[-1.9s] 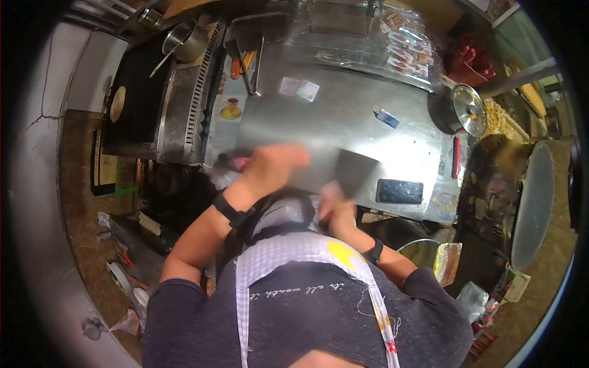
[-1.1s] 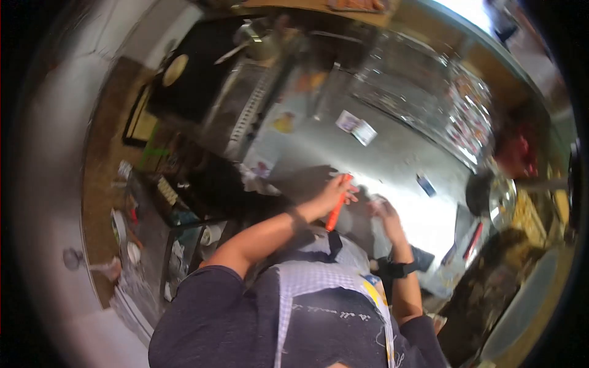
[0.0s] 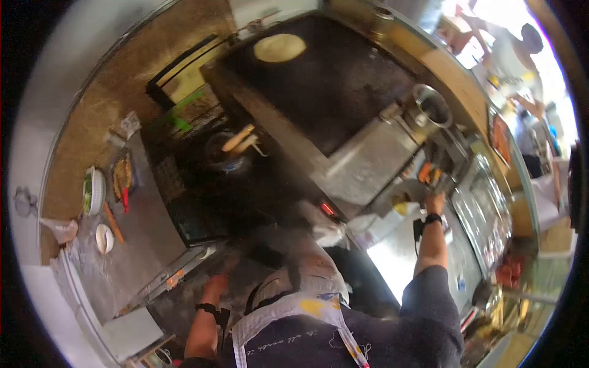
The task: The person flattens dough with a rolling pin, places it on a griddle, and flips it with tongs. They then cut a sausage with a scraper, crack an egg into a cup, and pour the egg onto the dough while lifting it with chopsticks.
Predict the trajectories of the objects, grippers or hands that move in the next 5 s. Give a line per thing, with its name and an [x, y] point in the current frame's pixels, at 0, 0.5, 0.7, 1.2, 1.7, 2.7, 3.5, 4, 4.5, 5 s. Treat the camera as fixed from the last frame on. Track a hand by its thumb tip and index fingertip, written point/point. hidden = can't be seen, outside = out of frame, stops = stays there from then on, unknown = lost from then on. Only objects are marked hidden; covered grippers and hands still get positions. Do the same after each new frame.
long all-metal tongs: [442, 179] [454, 178] [470, 160] [245, 73] [230, 60] [262, 38] [337, 128] hidden hidden hidden
round dough flatbread: [280, 48] [280, 48] [280, 48] [280, 48] [268, 53] [284, 46] [279, 48] stops
left hand: [223, 277]/[225, 275] [232, 237]/[234, 233] [238, 214]/[241, 211] [214, 168]/[219, 166] [203, 171]/[207, 169] [197, 188]/[199, 185] [200, 89]/[205, 88] [244, 30]/[241, 25] [238, 18]/[240, 23] [258, 29]/[257, 33]
right hand: [425, 191]/[437, 186] [435, 194]/[441, 197] [442, 177]/[447, 179] [248, 82]/[246, 88] [237, 72]/[237, 78] [265, 54]/[276, 51] [347, 160]/[362, 138] [284, 44]/[287, 31] [245, 14]/[245, 8] [246, 14]/[247, 14]

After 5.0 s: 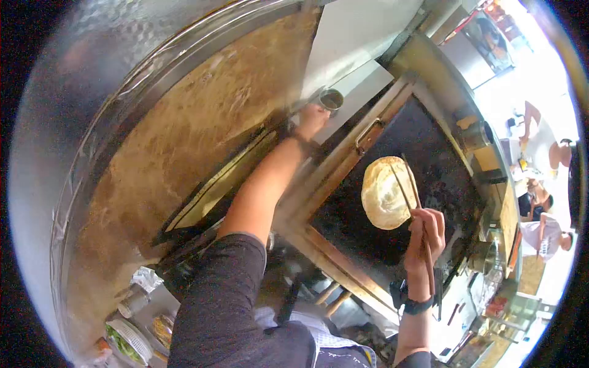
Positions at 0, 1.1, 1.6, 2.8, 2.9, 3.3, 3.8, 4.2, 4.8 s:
pair of long wooden chopsticks: [419, 216] [290, 363] [300, 356] [297, 359] [296, 356] [296, 338] [289, 330] [285, 327] [278, 333]
small steel cup with handle: [330, 100] [264, 337] [274, 331] [269, 337] [268, 339] [266, 335] [255, 329] [252, 326] [248, 326]
brown egg: hidden hidden hidden [272, 331] [272, 336] [264, 333] [252, 342] [248, 354] [237, 356]
left hand: [330, 113]/[325, 116] [275, 345]/[275, 341] [284, 338]/[287, 336] [278, 340]/[282, 338] [276, 341]/[280, 338] [271, 335]/[277, 334] [263, 330]/[271, 330] [259, 328]/[267, 329] [254, 328]/[262, 330]
right hand: [418, 217]/[416, 213] [255, 329]/[249, 326] [224, 312]/[222, 310] [273, 333]/[265, 329] [271, 339]/[264, 332] [269, 334]/[258, 333] [248, 344]/[247, 337] [245, 357]/[240, 348] [241, 361]/[237, 352]

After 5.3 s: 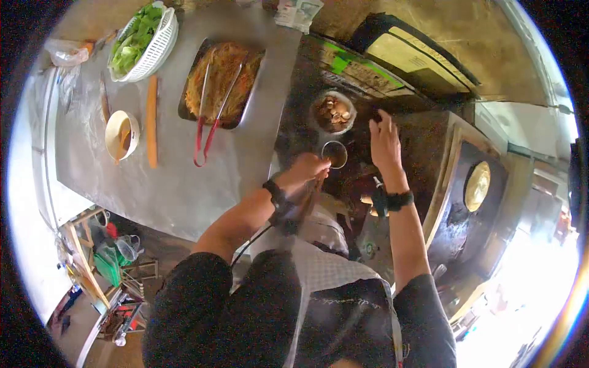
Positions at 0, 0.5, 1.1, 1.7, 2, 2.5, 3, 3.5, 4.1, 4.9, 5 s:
pair of long wooden chopsticks: [313, 195] [422, 194] [454, 251] [461, 272] [461, 282] [462, 282] [479, 262] [477, 254] [469, 220] [458, 252] [459, 245]
small steel cup with handle: [334, 155] [382, 160] [414, 205] [427, 223] [433, 235] [444, 236] [464, 217] [478, 206] [478, 177] [485, 165] [486, 166]
left hand: [330, 161]/[328, 170] [369, 168]/[367, 174] [401, 208]/[395, 211] [416, 224]/[410, 226] [424, 235]/[417, 237] [438, 234]/[433, 235] [460, 212]/[454, 211] [475, 199]/[470, 200] [474, 171]/[469, 173] [481, 160]/[476, 163] [483, 161]/[477, 164]
right hand: [369, 136]/[369, 123] [421, 188]/[419, 186] [465, 244]/[457, 240] [465, 264]/[458, 266] [464, 276]/[459, 276] [466, 278]/[463, 276] [486, 260]/[481, 256] [482, 268]/[478, 261] [467, 234]/[467, 229] [459, 267]/[457, 260] [461, 260]/[459, 254]

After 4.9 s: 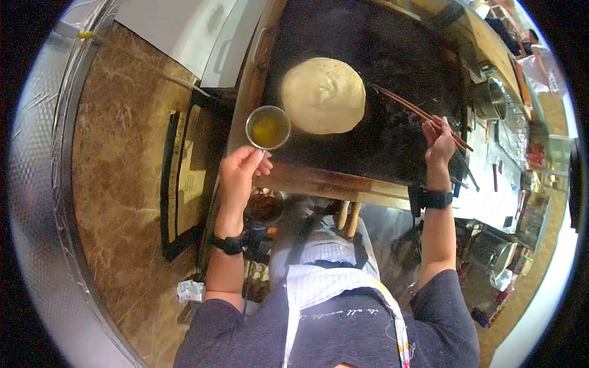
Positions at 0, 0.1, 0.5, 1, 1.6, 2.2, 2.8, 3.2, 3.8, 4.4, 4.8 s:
round dough flatbread: [323, 96] [323, 96] [316, 88] [325, 89] [354, 99] [362, 98] stops
pair of long wooden chopsticks: [421, 114] [411, 107] [386, 68] [426, 139] [419, 135] [395, 128] stops
small steel cup with handle: [268, 128] [269, 126] [272, 125] [273, 124] [281, 126] [294, 126] [318, 107] [338, 77] [347, 68] [355, 62] [356, 65]
left hand: [260, 151]/[268, 156] [260, 149]/[268, 154] [264, 148]/[270, 153] [264, 147]/[271, 150] [273, 148]/[280, 152] [283, 147]/[289, 152] [304, 124]/[307, 133] [332, 91]/[326, 96] [342, 87]/[335, 92] [336, 84]/[334, 86] [337, 85]/[334, 87]
right hand: [444, 117]/[433, 116] [435, 108]/[425, 107] [388, 63]/[377, 65] [450, 138]/[438, 138] [447, 145]/[435, 141] [415, 134]/[404, 131] [409, 131]/[401, 124] [409, 132]/[402, 124] [410, 130]/[402, 121] [409, 127]/[402, 119] [413, 125]/[403, 119]

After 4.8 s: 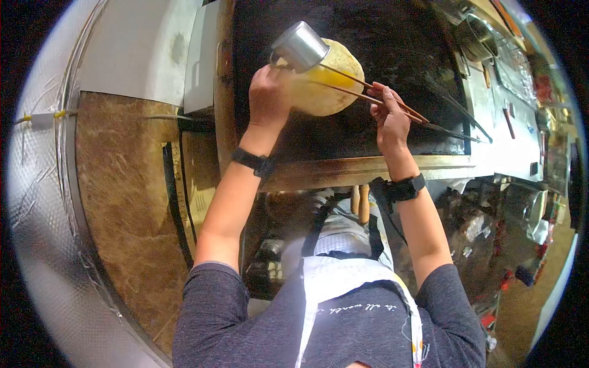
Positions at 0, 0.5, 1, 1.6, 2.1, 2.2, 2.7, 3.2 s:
round dough flatbread: [324, 77] [324, 77] [324, 77] [324, 77] [324, 77] [324, 77] [312, 80] [310, 81]
pair of long wooden chopsticks: [370, 95] [365, 58] [324, 50] [387, 53] [389, 112] [380, 108] [367, 93] [407, 86]
small steel cup with handle: [300, 47] [263, 60] [238, 88] [246, 89] [250, 96] [247, 100] [237, 110] [243, 106]
left hand: [288, 74]/[286, 77] [272, 85]/[277, 82] [248, 113]/[251, 105] [256, 114]/[260, 108] [260, 123]/[265, 116] [258, 126]/[263, 119] [248, 136]/[253, 128] [253, 132]/[259, 125]
right hand: [389, 88]/[376, 85] [377, 35]/[371, 45] [298, 20]/[307, 26] [405, 32]/[395, 40] [407, 119]/[395, 112] [399, 113]/[387, 106] [380, 90]/[369, 86] [430, 90]/[419, 86]

